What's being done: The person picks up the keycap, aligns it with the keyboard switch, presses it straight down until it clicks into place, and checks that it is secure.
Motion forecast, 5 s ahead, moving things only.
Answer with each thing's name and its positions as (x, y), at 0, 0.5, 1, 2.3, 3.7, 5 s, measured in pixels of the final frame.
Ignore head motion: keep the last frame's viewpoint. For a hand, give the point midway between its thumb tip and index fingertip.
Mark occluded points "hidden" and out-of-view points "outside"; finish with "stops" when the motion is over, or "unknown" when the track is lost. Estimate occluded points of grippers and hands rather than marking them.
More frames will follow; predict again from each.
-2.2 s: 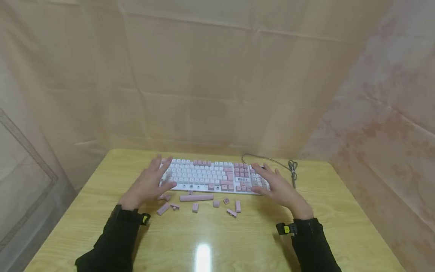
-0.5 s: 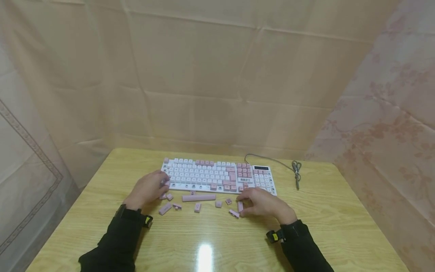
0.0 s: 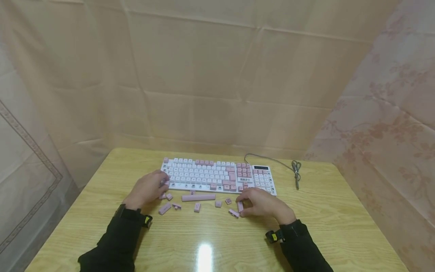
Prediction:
long pink keycap: (241, 206) (241, 206) (244, 198) (273, 174) (271, 179) (271, 179)
right hand: (238, 209) (239, 208) (243, 198) (272, 173) stops

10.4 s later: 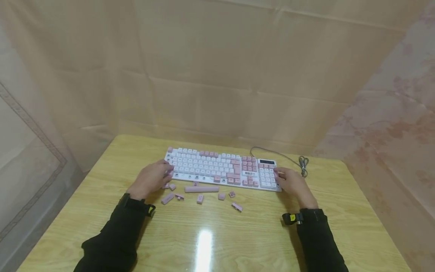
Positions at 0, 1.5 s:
right hand: (276, 173) (264, 166)

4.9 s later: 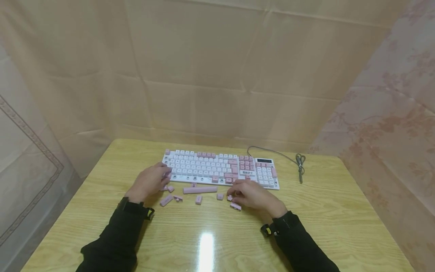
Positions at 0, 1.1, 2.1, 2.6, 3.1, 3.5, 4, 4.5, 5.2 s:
small square pink keycap: (230, 197) hidden (229, 196) (229, 198) (230, 198) (232, 195) (237, 191) (268, 166) (273, 166)
right hand: (230, 198) (227, 207) (229, 196) (228, 201) (228, 200) (229, 197) (237, 191) (269, 167) (273, 166)

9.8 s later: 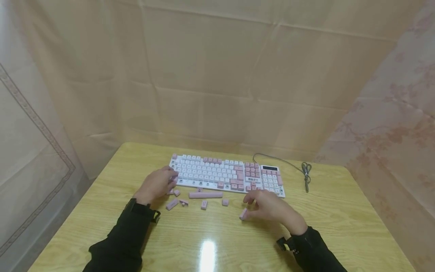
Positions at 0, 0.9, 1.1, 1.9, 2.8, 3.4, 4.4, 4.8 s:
long pink keycap: (243, 214) (243, 214) (245, 212) (252, 201) (283, 186) stops
right hand: (244, 210) (241, 214) (242, 213) (250, 201) (281, 187) (281, 191) stops

